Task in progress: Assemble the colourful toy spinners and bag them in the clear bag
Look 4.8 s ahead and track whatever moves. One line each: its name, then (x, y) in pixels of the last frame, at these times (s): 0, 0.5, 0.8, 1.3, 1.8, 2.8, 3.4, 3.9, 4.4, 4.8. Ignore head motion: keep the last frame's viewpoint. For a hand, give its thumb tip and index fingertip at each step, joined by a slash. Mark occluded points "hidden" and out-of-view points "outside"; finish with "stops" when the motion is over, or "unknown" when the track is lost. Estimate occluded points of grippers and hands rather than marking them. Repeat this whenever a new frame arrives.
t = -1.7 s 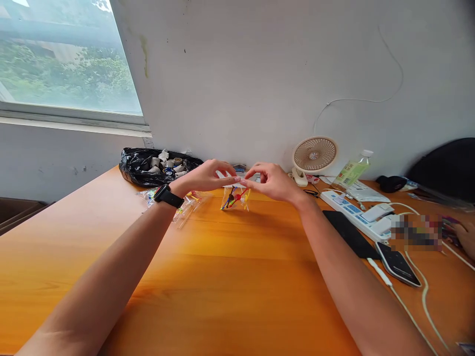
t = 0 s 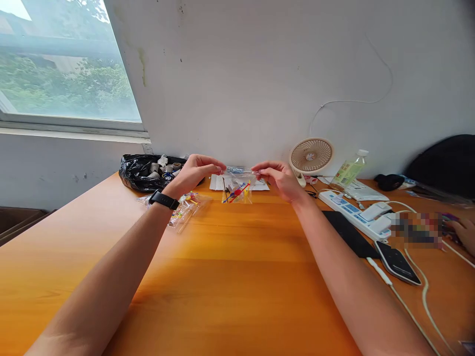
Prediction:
left hand: (225, 168)/(226, 169) (232, 171)/(229, 165) (232, 170)/(228, 170) (229, 168)/(229, 167) (231, 169)/(227, 170) (234, 167)/(228, 170) (230, 165)/(228, 167) (225, 165)/(227, 165) (237, 174)/(237, 172) (241, 179)/(241, 183)
right hand: (257, 169)/(254, 170) (252, 170)/(251, 165) (252, 168)/(253, 168) (254, 167)/(252, 168) (253, 169)/(252, 167) (250, 168)/(252, 170) (252, 166)/(254, 166) (255, 164)/(253, 166) (245, 172)/(253, 170) (241, 180)/(249, 187)

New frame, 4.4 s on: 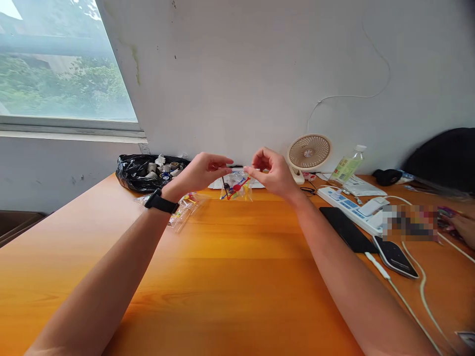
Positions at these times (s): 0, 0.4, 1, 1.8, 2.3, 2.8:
small clear bag of colourful toy spinners: (236, 185) (235, 195) (242, 203) (226, 178) (199, 189) (199, 189)
left hand: (234, 172)/(234, 171) (238, 177)/(238, 181) (232, 190)/(235, 191) (272, 241)/(280, 238) (275, 238)/(276, 235) (274, 246)/(271, 242)
right hand: (242, 169)/(250, 167) (238, 178)/(246, 185) (243, 190)/(250, 196) (233, 189)/(234, 190) (227, 203)/(226, 202) (228, 203)/(228, 204)

